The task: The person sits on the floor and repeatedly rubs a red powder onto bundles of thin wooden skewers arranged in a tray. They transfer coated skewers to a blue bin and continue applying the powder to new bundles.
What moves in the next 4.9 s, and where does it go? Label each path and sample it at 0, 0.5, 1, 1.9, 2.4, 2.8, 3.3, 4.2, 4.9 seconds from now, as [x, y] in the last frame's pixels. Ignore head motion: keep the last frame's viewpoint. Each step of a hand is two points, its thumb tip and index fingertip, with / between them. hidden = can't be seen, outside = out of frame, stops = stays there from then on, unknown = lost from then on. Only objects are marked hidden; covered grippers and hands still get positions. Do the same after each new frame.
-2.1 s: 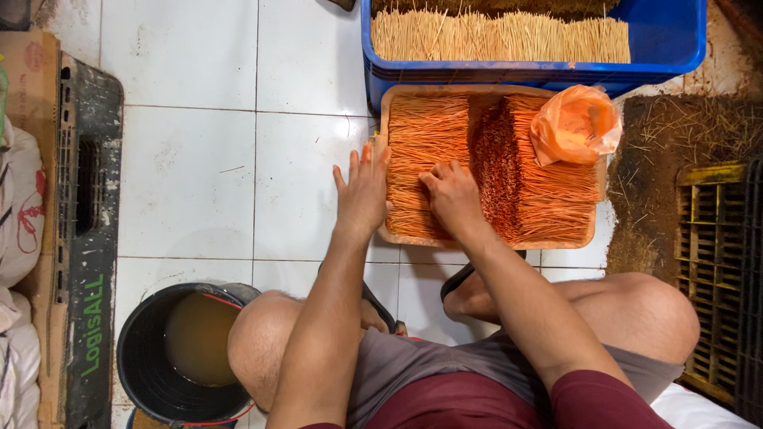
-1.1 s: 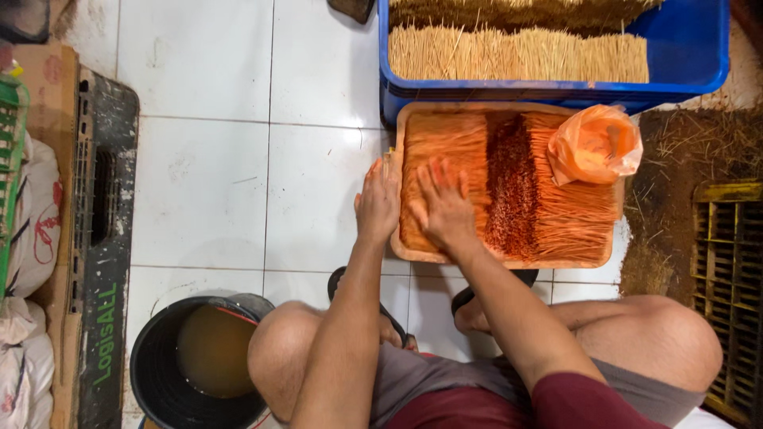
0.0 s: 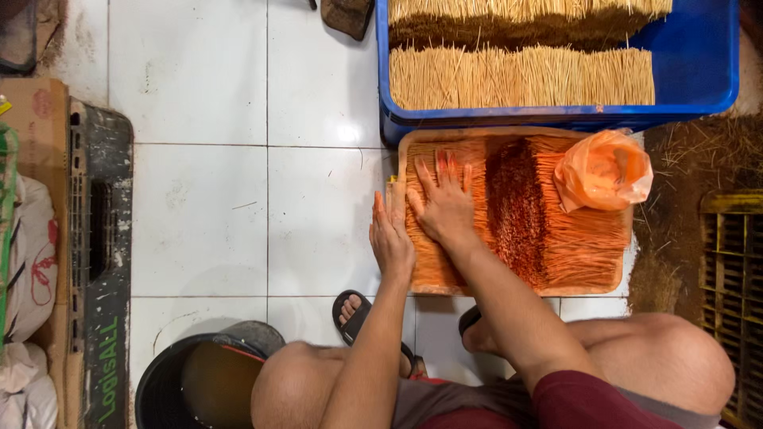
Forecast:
bundle of pale skewers: hidden hidden hidden hidden hidden hidden hidden [576, 55] [585, 41]
left hand: [394, 212]/[377, 192] [391, 213]/[375, 193] [393, 214]/[374, 193] [391, 212]/[375, 193] [392, 213]/[375, 195] [390, 214]/[375, 194] [369, 128]/[339, 102] [506, 83]/[481, 66] [580, 28]/[536, 18]
right hand: [407, 193]/[420, 160] [439, 184]/[440, 156] [412, 224]/[419, 191] [412, 262]/[408, 220] [418, 185]/[432, 147] [426, 180]/[434, 150] [693, 111]/[713, 87] [598, 62]/[635, 46] [600, 25]/[614, 33]

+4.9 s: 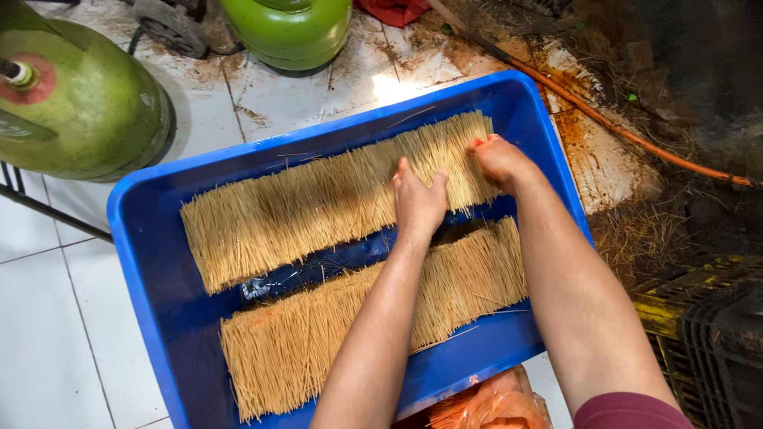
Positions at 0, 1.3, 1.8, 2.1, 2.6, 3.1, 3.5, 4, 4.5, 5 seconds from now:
bundle of pale skewers: [459, 161] [444, 142] [444, 111] [403, 258] outside outside [325, 410] [318, 407] [319, 406] [322, 424]
left hand: [442, 167]/[397, 159] [429, 135]/[395, 133] [437, 106]/[363, 78] [379, 296]/[312, 248] outside outside outside outside outside outside
right hand: [467, 143]/[486, 141] [451, 147]/[448, 124] [471, 134]/[469, 65] [428, 342]/[415, 229] outside outside/[318, 382] [312, 379]/[297, 317] outside outside outside

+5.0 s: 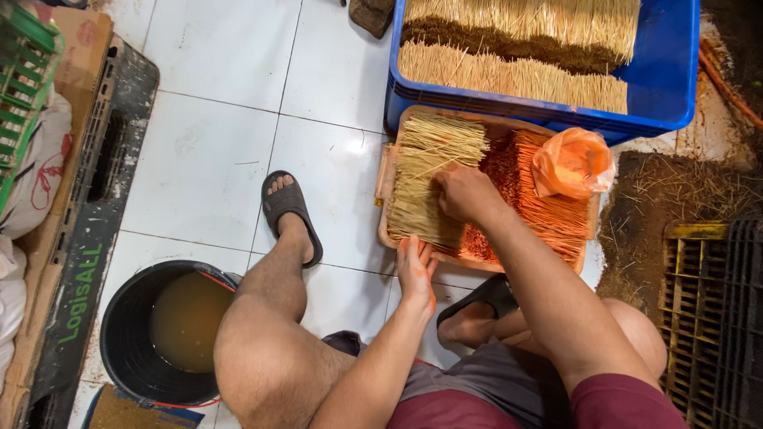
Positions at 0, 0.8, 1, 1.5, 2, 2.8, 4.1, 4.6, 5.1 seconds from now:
left hand: [411, 238]/[407, 236] [412, 241]/[404, 239] [410, 244]/[408, 237] [395, 242]/[403, 237] [397, 234]/[399, 230] [398, 204]/[382, 181] [411, 138]/[399, 121] [415, 138]/[408, 123] [411, 135]/[407, 121]
right hand: [446, 191]/[439, 186] [448, 176]/[439, 170] [444, 175]/[442, 166] [427, 241]/[426, 235] [422, 241]/[430, 237] [444, 187]/[451, 166] [446, 168]/[448, 165] [418, 166]/[435, 140] [501, 143]/[503, 141]

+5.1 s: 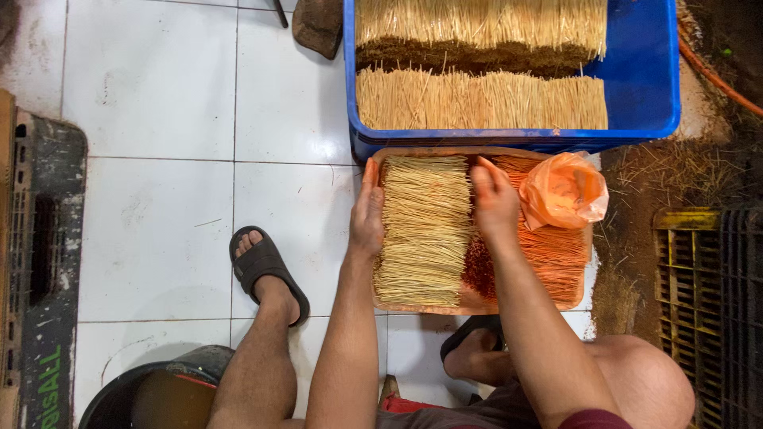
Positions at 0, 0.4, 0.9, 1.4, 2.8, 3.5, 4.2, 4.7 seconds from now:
left hand: [377, 185]/[370, 159] [381, 193]/[373, 163] [377, 203]/[370, 174] [372, 229]/[360, 204] [380, 271]/[361, 234] [358, 268]/[345, 233] [411, 292]/[375, 250] [404, 285]/[368, 246]
right hand: [479, 171]/[479, 161] [499, 173]/[471, 170] [498, 192]/[476, 189] [486, 216]/[464, 213] [483, 235]/[452, 235] [466, 242]/[485, 211] [387, 256]/[397, 219] [393, 179]/[414, 145]

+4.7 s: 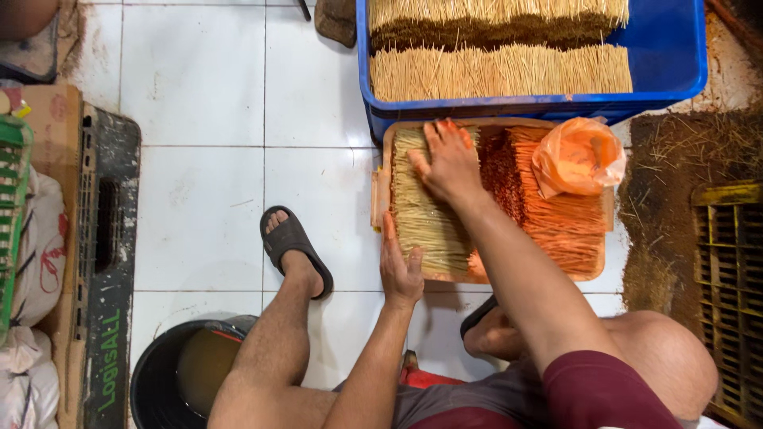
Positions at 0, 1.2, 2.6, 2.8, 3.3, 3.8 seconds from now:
left hand: [419, 247]/[386, 215] [407, 162]/[389, 140] [397, 157]/[386, 136] [396, 156]/[385, 135] stops
right hand: [409, 153]/[429, 120] [480, 123]/[477, 138] [408, 167]/[418, 144] [462, 140]/[465, 132] [471, 127]/[477, 126] [479, 135]/[486, 129]

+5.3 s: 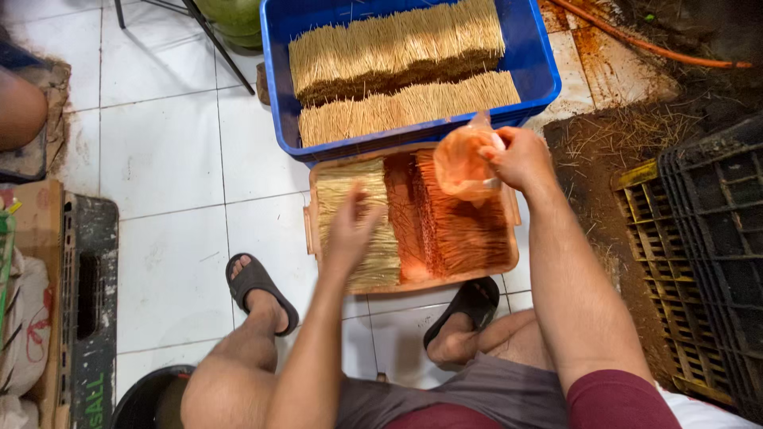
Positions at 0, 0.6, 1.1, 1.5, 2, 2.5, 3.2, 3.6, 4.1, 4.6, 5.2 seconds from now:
orange plastic bag of powder: [467, 161] [405, 196] [397, 193] [394, 200] [402, 196] [427, 213] [427, 196] [425, 196] [483, 166] [494, 172] [467, 172]
left hand: [384, 206]/[362, 179] [390, 219]/[396, 231] [389, 260]/[390, 261] [398, 270]/[396, 265] [401, 271]/[396, 264] [402, 278]/[399, 267] [407, 290]/[403, 272] [406, 288]/[404, 274] [408, 287]/[403, 272] stops
right hand: [482, 152]/[489, 138] [435, 198]/[412, 182] [409, 193]/[400, 182] [405, 195]/[393, 187] [417, 190]/[406, 186] [438, 208]/[425, 200] [431, 192]/[425, 176] [437, 192]/[427, 182] [494, 151]/[488, 143] [504, 165]/[522, 143] [482, 164]/[474, 156]

